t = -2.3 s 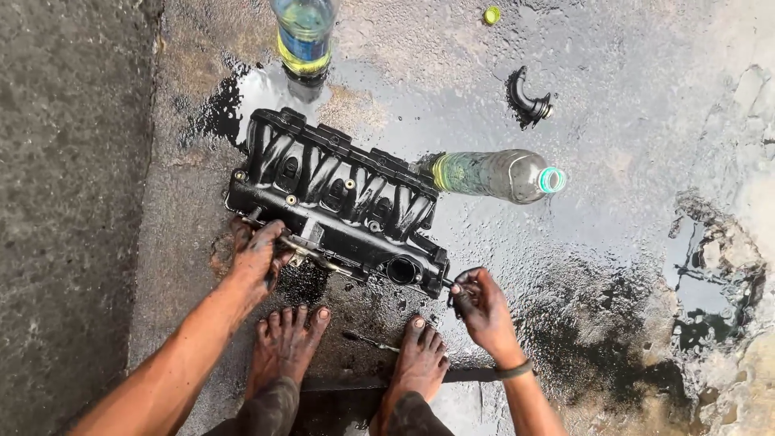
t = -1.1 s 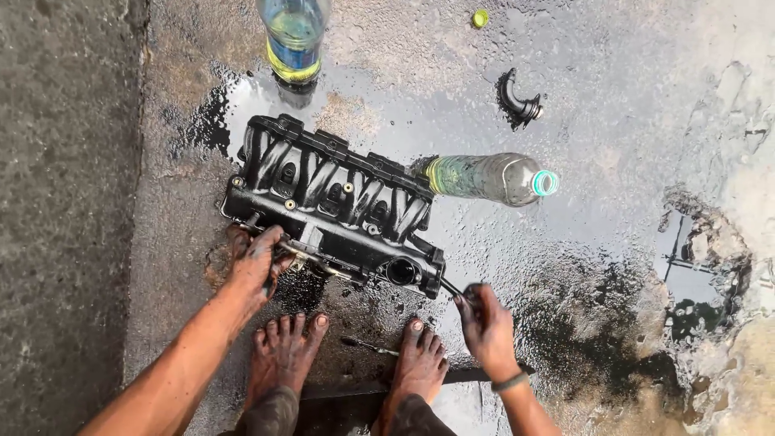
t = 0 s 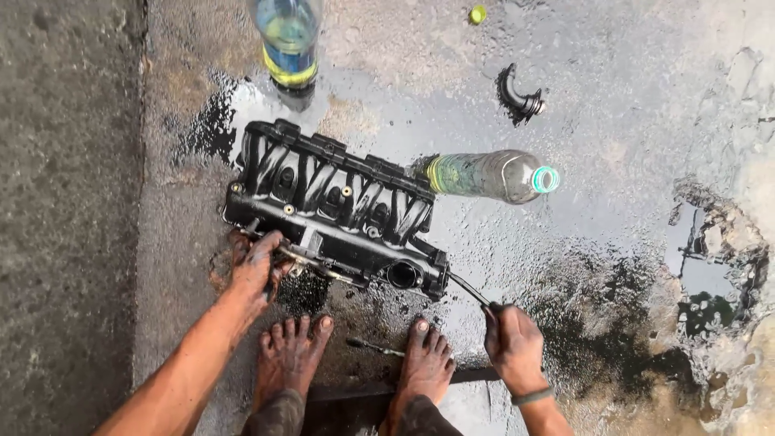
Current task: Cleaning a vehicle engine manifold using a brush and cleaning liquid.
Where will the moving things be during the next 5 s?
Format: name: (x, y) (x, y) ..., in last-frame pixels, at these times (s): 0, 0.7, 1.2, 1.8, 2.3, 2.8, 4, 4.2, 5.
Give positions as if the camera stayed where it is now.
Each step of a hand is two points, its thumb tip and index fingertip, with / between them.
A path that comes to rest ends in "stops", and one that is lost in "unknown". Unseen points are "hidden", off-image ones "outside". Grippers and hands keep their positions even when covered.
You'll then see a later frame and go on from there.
thin black-handled cleaning brush: (476, 294) (454, 284) (465, 292) (460, 295) (478, 290) (449, 286) (473, 283) (448, 275) (475, 287)
left hand: (279, 237)/(278, 246) (279, 232)/(270, 238) (278, 234)/(256, 232) (272, 233)/(255, 230) (274, 236)/(272, 247) (270, 238)/(265, 243) (276, 235)/(271, 245) (275, 235)/(276, 244) (278, 232)/(279, 238)
right hand: (493, 312)/(498, 315) (459, 292)/(458, 286) (478, 299)/(478, 300) (470, 310)/(475, 305) (490, 301)/(501, 301) (454, 294)/(460, 292) (487, 290)/(492, 288) (449, 286)/(452, 285) (482, 292)/(495, 295)

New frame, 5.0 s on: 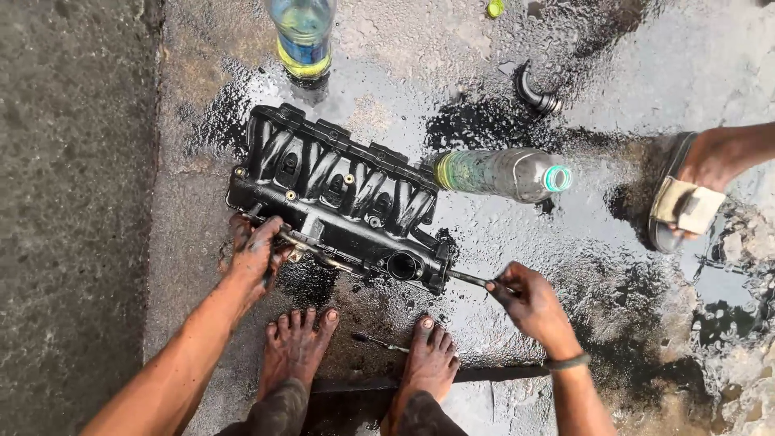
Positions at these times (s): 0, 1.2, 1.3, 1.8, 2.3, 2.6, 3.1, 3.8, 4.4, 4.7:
thin black-handled cleaning brush: (477, 281) (482, 282) (474, 282) (453, 287) (483, 294) (471, 287) (482, 283) (457, 282) (452, 285) (478, 297)
right hand: (484, 286)/(497, 289) (496, 285)/(499, 291) (485, 287)/(490, 289) (462, 292)/(466, 291) (504, 307)/(511, 309) (483, 294)/(487, 294) (505, 294)/(515, 291) (462, 287)/(466, 288) (450, 287)/(462, 288) (489, 302)/(499, 306)

